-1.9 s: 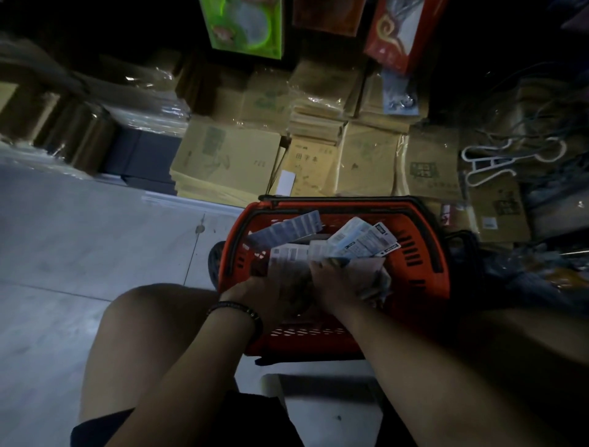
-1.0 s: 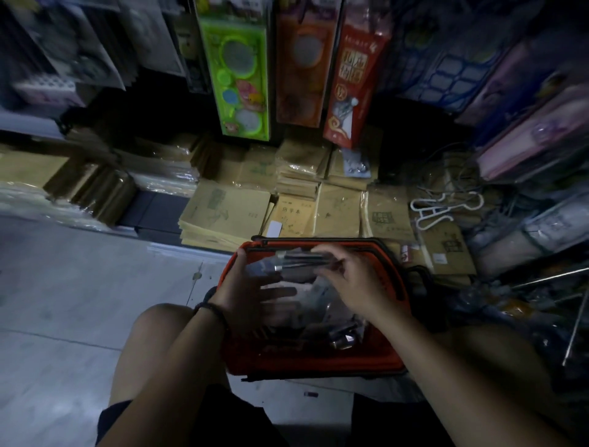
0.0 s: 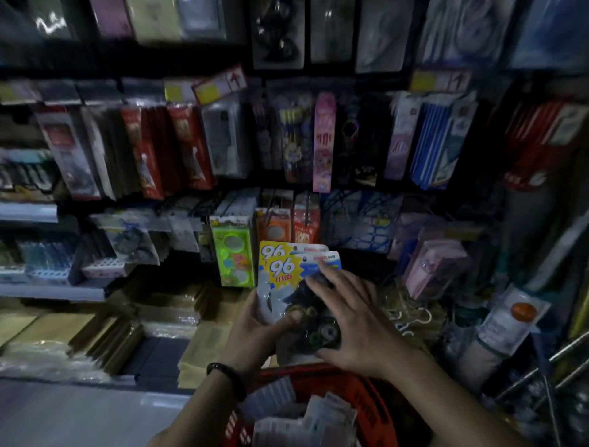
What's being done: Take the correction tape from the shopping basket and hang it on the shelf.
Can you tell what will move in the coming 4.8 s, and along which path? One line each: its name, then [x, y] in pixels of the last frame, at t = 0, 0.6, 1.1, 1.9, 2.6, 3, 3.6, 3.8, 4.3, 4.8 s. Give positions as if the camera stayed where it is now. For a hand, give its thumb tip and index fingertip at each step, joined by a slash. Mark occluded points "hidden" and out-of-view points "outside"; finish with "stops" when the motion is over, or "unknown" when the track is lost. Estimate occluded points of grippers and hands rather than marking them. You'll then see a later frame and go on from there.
yellow-label 96 correction tape pack: [302, 304] [424, 140] [486, 18] outside outside stops
yellow-label 96 correction tape pack: [273, 258] [348, 149] [385, 50] [388, 30] [452, 19] [477, 7] outside outside [381, 32] [269, 34]
left hand: [298, 321]/[287, 290] [343, 153]/[349, 141] [379, 59]/[383, 46] [383, 32]/[384, 21] [446, 17]/[446, 8] [442, 34]/[428, 19] [436, 43]/[428, 34] [450, 12]/[425, 2] [376, 35]/[366, 14] [246, 72]/[243, 54]
right hand: [315, 352]/[311, 276] [423, 195]/[429, 109] [462, 79]/outside [472, 45]/outside [453, 61]/outside [470, 51]/outside [478, 39]/outside [475, 40]/outside [387, 74]/outside [271, 80]/outside

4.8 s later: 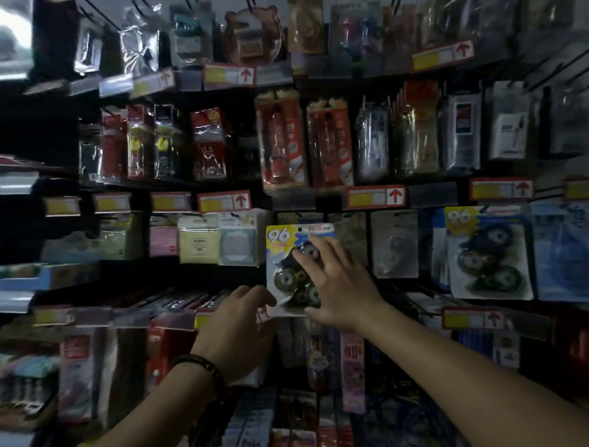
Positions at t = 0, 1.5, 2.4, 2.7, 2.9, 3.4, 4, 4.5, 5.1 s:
yellow-label 96 correction tape pack: [488, 253] [489, 248] [506, 246] [514, 236] [497, 257] [362, 277] [293, 253] [290, 248] [292, 247]
yellow-label 96 correction tape pack: [299, 269] [297, 244] [297, 244] [297, 244] [297, 244] [297, 244] hidden hidden hidden
left hand: [280, 320]/[278, 302] [400, 300]/[395, 287] [474, 262]/[466, 260] [491, 252]/[479, 250] [480, 272]/[466, 274] [338, 301]/[333, 293] [269, 309]/[265, 303] [263, 308]/[250, 293] [276, 385]/[270, 368]
right hand: [302, 315]/[299, 249] [447, 266]/[457, 245] [524, 260]/[530, 249] [535, 250]/[541, 233] [518, 269]/[522, 253] [366, 324]/[363, 247] [302, 296]/[297, 237] [299, 288]/[295, 230] [304, 308]/[304, 272]

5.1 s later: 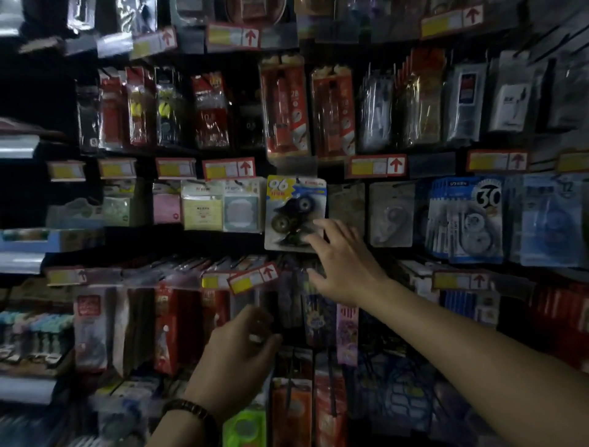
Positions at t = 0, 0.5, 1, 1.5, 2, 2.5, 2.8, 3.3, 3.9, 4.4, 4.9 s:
left hand: [282, 333]/[276, 319] outside outside outside outside outside outside outside outside outside outside
right hand: [306, 269]/[306, 237] outside outside outside outside outside outside outside outside outside outside

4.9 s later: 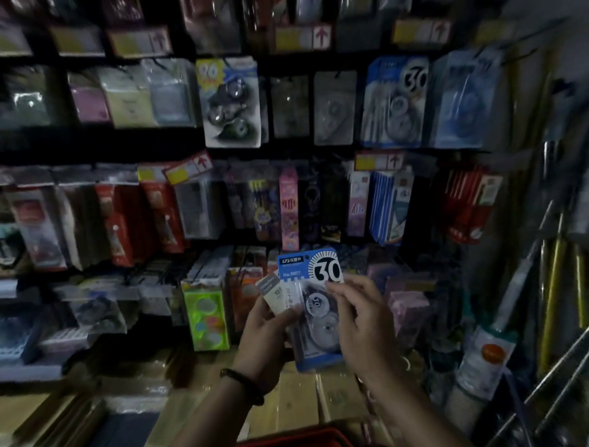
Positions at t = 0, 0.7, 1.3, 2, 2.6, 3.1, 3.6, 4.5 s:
blue 30 correction tape pack: [315, 308] [397, 128] [403, 98] [398, 99] [399, 96] [399, 96] [399, 96] hidden
beige correction tape pack: [274, 295] [329, 162] [328, 137] [321, 138] [290, 120] [290, 96] [287, 100] hidden
left hand: [298, 308]/[296, 289] [338, 161]/[328, 146] [331, 134]/[323, 115] [322, 132]/[313, 115] [286, 124]/[269, 102] [273, 144]/[262, 122] [262, 164]/[261, 154] outside
right hand: [338, 291]/[329, 280] [384, 157]/[404, 113] [392, 119]/[410, 75] [371, 119]/[385, 91] [291, 160]/[288, 100] [291, 134]/[288, 79] [293, 132]/[283, 85] outside

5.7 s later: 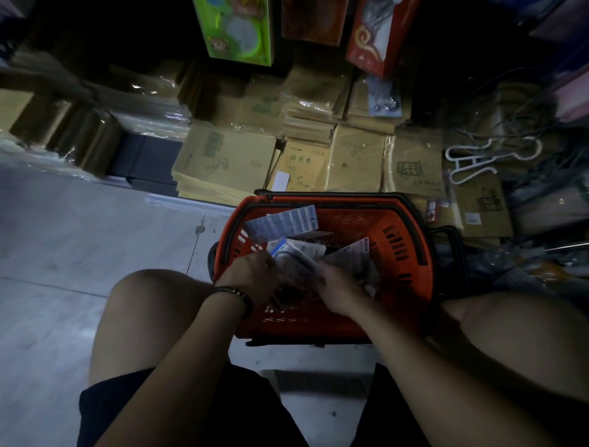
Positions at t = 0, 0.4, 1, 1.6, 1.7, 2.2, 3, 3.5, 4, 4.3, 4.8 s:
blue 30 correction tape pack: [294, 261] [296, 258] [278, 265] [262, 234] [256, 230] [284, 245] hidden hidden hidden hidden hidden
yellow-label 96 correction tape pack: hidden hidden [337, 262] [334, 256] [347, 237] [392, 214] hidden hidden hidden hidden hidden
left hand: [277, 267]/[275, 267] [302, 270]/[292, 269] [273, 261]/[268, 250] [252, 227]/[251, 235] [244, 227]/[242, 229] [256, 206]/[264, 215] unknown
right hand: [310, 276]/[302, 266] [311, 261]/[304, 267] [327, 301]/[320, 281] [358, 244]/[360, 247] [375, 231]/[377, 238] [439, 238]/[432, 215] unknown

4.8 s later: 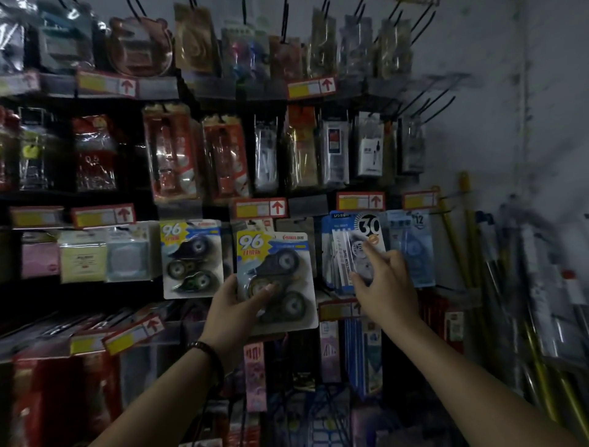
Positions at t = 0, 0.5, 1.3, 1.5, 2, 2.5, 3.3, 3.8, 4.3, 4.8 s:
yellow-label 96 correction tape pack: [276, 281] [272, 283] [165, 292] [156, 295] [171, 257] [170, 261] [177, 272] hidden hidden hidden
left hand: [274, 288]/[267, 275] [269, 291]/[263, 278] [162, 299]/[164, 285] [155, 302]/[157, 290] [156, 325]/[154, 306] [153, 326]/[157, 311] outside outside outside outside
right hand: [352, 273]/[367, 241] [344, 274]/[357, 243] [178, 333]/[177, 259] [171, 338]/[166, 266] [185, 301]/[180, 243] [177, 299]/[180, 240] [203, 435]/[211, 407] outside outside outside

